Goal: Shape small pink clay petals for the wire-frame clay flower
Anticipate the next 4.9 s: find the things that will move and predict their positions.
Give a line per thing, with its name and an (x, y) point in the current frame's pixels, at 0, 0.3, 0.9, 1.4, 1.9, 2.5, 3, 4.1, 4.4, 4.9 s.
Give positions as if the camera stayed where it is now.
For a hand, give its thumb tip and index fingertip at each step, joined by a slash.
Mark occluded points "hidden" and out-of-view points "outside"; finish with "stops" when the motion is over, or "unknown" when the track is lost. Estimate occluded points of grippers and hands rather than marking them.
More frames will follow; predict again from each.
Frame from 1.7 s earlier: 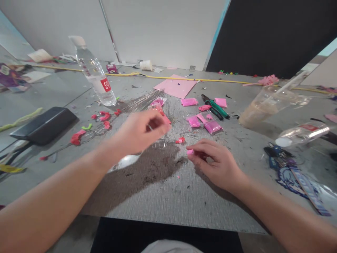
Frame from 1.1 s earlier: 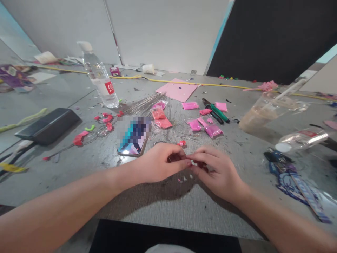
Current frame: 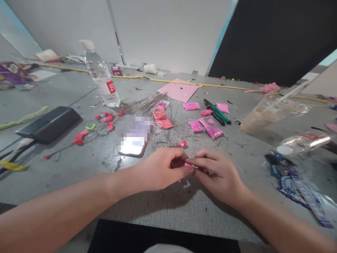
small pink clay lump: (188, 165) (186, 164) (190, 167) (179, 162) (170, 155) (170, 152) stops
left hand: (195, 168)/(188, 172) (193, 167)/(183, 172) (193, 166)/(188, 171) (178, 165)/(181, 167) (167, 150)/(162, 152) (139, 130)/(128, 128) unknown
right hand: (194, 168)/(186, 163) (193, 167)/(188, 168) (196, 166)/(195, 172) (195, 160)/(194, 162) (195, 162)/(195, 166) (192, 164)/(195, 169) (192, 165)/(196, 170) (193, 161)/(191, 159) (193, 159)/(192, 157) (194, 156)/(192, 156)

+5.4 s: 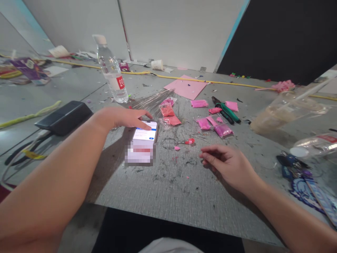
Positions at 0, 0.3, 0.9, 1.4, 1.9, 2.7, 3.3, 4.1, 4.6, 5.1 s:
left hand: (150, 129)/(150, 119) (153, 137)/(150, 119) (185, 129)/(182, 132) (208, 164)/(203, 172) (211, 166)/(204, 173) (217, 168)/(210, 172) (212, 158)/(207, 162) (212, 160)/(207, 165) (212, 162)/(207, 168) (206, 161)/(206, 164)
right hand: (201, 154)/(200, 152) (201, 154)/(201, 154) (207, 150)/(209, 154) (210, 162)/(208, 166) (208, 158)/(208, 161) (215, 156)/(215, 156) (213, 159)/(218, 158) (207, 161)/(209, 162) (207, 165)/(207, 162) (211, 166)/(202, 159)

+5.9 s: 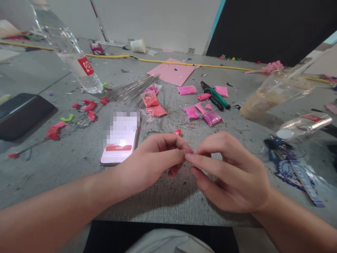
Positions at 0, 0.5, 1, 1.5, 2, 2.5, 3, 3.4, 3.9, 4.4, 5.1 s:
tiny pink clay petal: hidden (190, 204) hidden hidden hidden (193, 163) (192, 172) (199, 160) (210, 143) (208, 146) (210, 160)
tiny pink clay petal: hidden (175, 173) (175, 173) (175, 173) hidden hidden hidden hidden hidden hidden (196, 155)
left hand: (190, 154)/(190, 160) (184, 140)/(179, 149) (183, 139)/(176, 146) (187, 145)/(184, 154) (195, 159)/(192, 167) (194, 161)/(193, 167) (189, 175)/(190, 175) (186, 168)/(187, 174) (177, 174)/(179, 175) (173, 172)/(166, 180) (194, 159)/(203, 159)
right hand: (198, 166)/(187, 163) (185, 164)/(193, 169) (190, 206)/(197, 215) (192, 182)/(198, 184) (195, 161)/(199, 162) (195, 165)/(192, 164) (192, 172)/(195, 174) (193, 170)/(201, 163) (207, 143)/(214, 149) (206, 147)/(211, 152) (205, 165)/(202, 177)

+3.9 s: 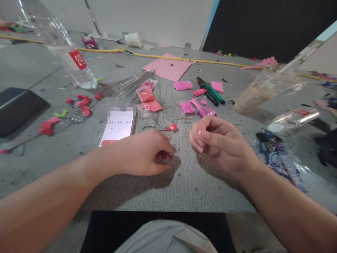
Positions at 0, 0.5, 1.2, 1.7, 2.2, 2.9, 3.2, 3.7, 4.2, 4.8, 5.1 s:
tiny pink clay petal: (200, 132) (198, 135) (198, 147) (195, 149) (193, 150) (194, 152) (196, 158) (196, 162) (196, 163) (195, 159) (194, 160)
left hand: (171, 165)/(173, 166) (168, 164)/(161, 172) (186, 148)/(193, 148) (187, 154)/(197, 153) (187, 154)/(192, 154) (188, 156)/(198, 157) (194, 161)/(205, 161) (192, 165)/(202, 163) (193, 167)/(209, 165) (191, 166)/(201, 164) (193, 165)/(198, 166)
right hand: (198, 133)/(205, 139) (197, 137)/(202, 142) (195, 153)/(192, 164) (192, 154)/(189, 165) (192, 156)/(190, 165) (193, 157)/(190, 164) (193, 165)/(191, 169) (191, 169)/(198, 174) (191, 171)/(197, 172) (190, 170)/(197, 170) (193, 171)/(200, 169)

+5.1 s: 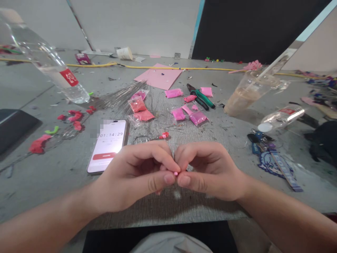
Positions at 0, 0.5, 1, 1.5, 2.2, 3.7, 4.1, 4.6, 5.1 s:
small pink clay lump: hidden (151, 149) (151, 148) (152, 148) hidden (168, 156) (166, 161) (170, 152) (164, 167)
left hand: (177, 178)/(180, 179) (168, 174)/(174, 182) (163, 161)/(165, 165) (149, 152)/(145, 152) (144, 148)/(145, 153) (173, 157)/(174, 156) (166, 160)/(172, 161) (167, 154)/(168, 153) (172, 152)/(172, 155)
right hand: (177, 184)/(184, 181) (189, 131)/(192, 141) (185, 137)/(189, 145) (182, 132)/(178, 131) (177, 139)/(176, 139) (185, 135)/(186, 145) (177, 148)/(180, 151) (170, 151)/(173, 152) (168, 158)/(169, 158)

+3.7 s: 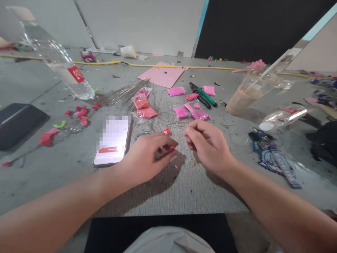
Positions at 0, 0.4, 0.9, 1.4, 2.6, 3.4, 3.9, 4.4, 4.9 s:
small pink clay lump: (172, 148) (169, 153) (173, 144) (168, 155) hidden hidden hidden hidden hidden
tiny pink clay petal: hidden hidden hidden hidden hidden hidden hidden (188, 153) (180, 159)
tiny pink clay petal: (176, 166) (176, 166) (176, 166) (176, 166) (176, 166) hidden hidden (175, 149) (176, 157)
left hand: (175, 152)/(176, 151) (168, 154)/(174, 156) (169, 149)/(170, 148) (174, 146)/(174, 150) (174, 152)/(172, 157) (176, 167)/(173, 172) (175, 150)/(179, 152) (175, 152)/(173, 150) (178, 162)/(175, 161)
right hand: (187, 130)/(188, 140) (179, 142)/(182, 145) (172, 145)/(176, 146) (170, 151)/(172, 151) (172, 152)/(177, 149) (183, 133)/(187, 142) (195, 127)/(195, 134) (187, 155)/(186, 158) (180, 162)/(179, 167)

